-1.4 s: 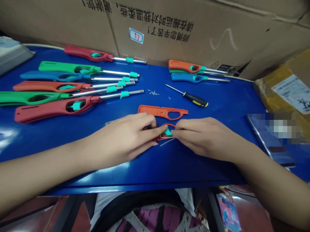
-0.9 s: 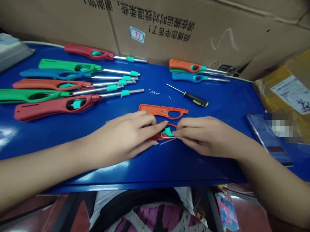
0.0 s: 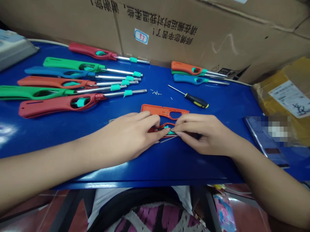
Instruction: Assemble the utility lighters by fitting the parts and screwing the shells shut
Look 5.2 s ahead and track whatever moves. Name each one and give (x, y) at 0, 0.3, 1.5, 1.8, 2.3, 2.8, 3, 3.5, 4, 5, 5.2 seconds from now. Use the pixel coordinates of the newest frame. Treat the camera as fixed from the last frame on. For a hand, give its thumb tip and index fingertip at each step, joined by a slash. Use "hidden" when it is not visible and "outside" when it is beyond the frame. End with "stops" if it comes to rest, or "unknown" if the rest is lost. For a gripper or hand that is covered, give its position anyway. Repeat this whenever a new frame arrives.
orange lighter body with teal trigger and metal nozzle: (167, 131) (168, 130) (168, 129) (168, 129) (163, 132) (162, 128) (162, 128) (164, 126) stops
clear lighter fuel tank with valve: hidden hidden hidden hidden (130, 119) (127, 113) (148, 122) (156, 126) stops
left hand: (158, 140)/(166, 134) (157, 138)/(168, 131) (157, 139)/(161, 136) (158, 137)/(167, 133) (149, 127)/(150, 119) (131, 115)/(133, 114) (148, 122)/(152, 122) (154, 129)/(161, 126) (155, 130)/(161, 127) stops
right hand: (179, 134)/(176, 138) (184, 135)/(181, 136) (181, 135)/(177, 133) (175, 135)/(173, 137) (170, 134)/(167, 130) (170, 133)/(168, 134) (169, 132)/(170, 133) (169, 127)/(168, 131) (168, 127)/(169, 132) stops

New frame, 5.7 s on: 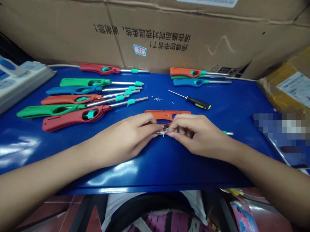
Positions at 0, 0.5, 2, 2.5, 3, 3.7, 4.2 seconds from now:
right hand: (171, 134)/(171, 138) (171, 134)/(171, 138) (174, 129)/(171, 133) (170, 129)/(170, 134) (170, 129)/(170, 133) (170, 129)/(169, 133) (175, 123)/(173, 126)

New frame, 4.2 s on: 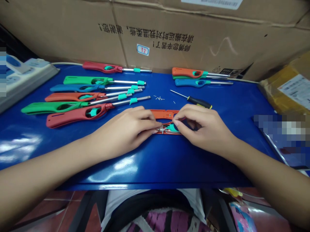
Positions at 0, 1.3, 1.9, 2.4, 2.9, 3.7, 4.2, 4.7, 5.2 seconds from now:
orange lighter cover shell: (168, 114) (168, 114) (168, 114) (168, 114) (168, 114) (168, 114) (168, 113) (169, 112) (169, 121)
left hand: (158, 130)/(165, 128) (157, 131)/(158, 130) (156, 133)/(158, 130) (157, 133)/(159, 130) (154, 131)/(157, 130) (144, 128)/(147, 130) (143, 115)/(151, 116) (149, 113)/(150, 114) (154, 128)/(157, 117)
right hand: (177, 122)/(175, 125) (174, 144)/(162, 128) (175, 142)/(164, 131) (181, 130)/(170, 123) (183, 130)/(181, 132) (186, 128)/(180, 131) (192, 118)/(182, 119) (186, 118)/(185, 118) (185, 115)/(181, 112)

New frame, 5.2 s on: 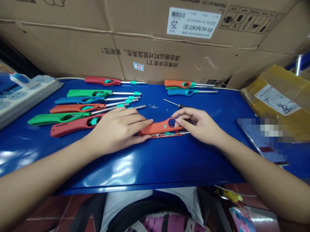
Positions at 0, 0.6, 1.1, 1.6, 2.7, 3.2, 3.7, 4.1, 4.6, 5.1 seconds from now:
orange lighter body with teal trigger and metal nozzle: (163, 135) (159, 136) (159, 136) (159, 136) (159, 136) (160, 134) (158, 130) (157, 126) (159, 131) (161, 136)
orange lighter cover shell: (161, 127) (159, 132) (159, 133) (158, 133) (158, 133) (159, 132) (158, 128) (156, 124) (158, 130) (160, 135)
left hand: (149, 134)/(151, 124) (147, 139)/(148, 130) (147, 142)/(149, 133) (146, 140)/(148, 134) (146, 140)/(147, 134) (151, 138)/(148, 135) (148, 134)/(145, 133) (149, 123)/(152, 123) (157, 137)/(163, 128) (159, 143)/(166, 135)
right hand: (175, 121)/(172, 119) (170, 136)/(166, 126) (170, 137)/(165, 128) (170, 138)/(166, 128) (169, 137)/(164, 129) (168, 138)/(164, 133) (172, 133)/(168, 127) (174, 128)/(169, 125) (169, 140)/(159, 127) (168, 142)/(159, 134)

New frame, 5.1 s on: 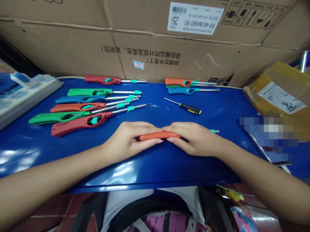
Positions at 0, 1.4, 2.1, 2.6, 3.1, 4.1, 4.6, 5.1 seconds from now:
orange lighter body with teal trigger and metal nozzle: (162, 135) (145, 118) (151, 125) (151, 127) (153, 127) (164, 126) (165, 129) (164, 131)
orange lighter cover shell: (161, 134) (144, 117) (150, 123) (150, 126) (152, 126) (163, 125) (164, 130) (163, 132)
black and yellow screwdriver: (184, 106) (184, 106) (184, 106) (184, 106) (184, 106) (184, 106) (185, 106) (192, 95)
left hand: (160, 142)/(167, 134) (145, 121)/(144, 121) (152, 127)/(150, 129) (151, 131)/(152, 133) (152, 133)/(158, 125) (154, 132)/(155, 118) (154, 136)/(153, 127) (147, 136)/(148, 129)
right hand: (169, 141)/(160, 133) (186, 120)/(183, 117) (173, 129)/(171, 126) (176, 129)/(173, 128) (171, 129)/(167, 125) (169, 137)/(169, 126) (188, 110)/(189, 100) (195, 97)/(195, 97)

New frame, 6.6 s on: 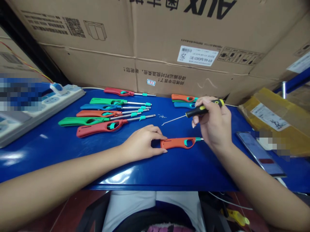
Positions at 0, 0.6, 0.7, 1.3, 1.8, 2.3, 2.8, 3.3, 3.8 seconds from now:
black and yellow screwdriver: (194, 113) (192, 121) (191, 121) (191, 122) (191, 122) (191, 122) (191, 122) (193, 125) (192, 128)
small silver screw: (163, 125) (164, 136) (164, 137) (165, 137) (165, 137) (165, 138) (166, 138) (165, 141) (167, 143)
left hand: (166, 151)/(168, 140) (167, 142)/(167, 136) (166, 141)/(167, 139) (167, 140)/(167, 141) (167, 141)/(169, 142) (167, 141)/(169, 144) (167, 141)/(169, 144) (166, 143)/(168, 145) (167, 155)/(171, 139)
right hand: (202, 99)/(200, 107) (200, 106)/(198, 114) (200, 106)/(197, 115) (200, 107)/(199, 116) (199, 107)/(198, 115) (199, 107)/(197, 116) (200, 108)/(199, 116) (198, 110)/(197, 119) (194, 113)/(194, 124)

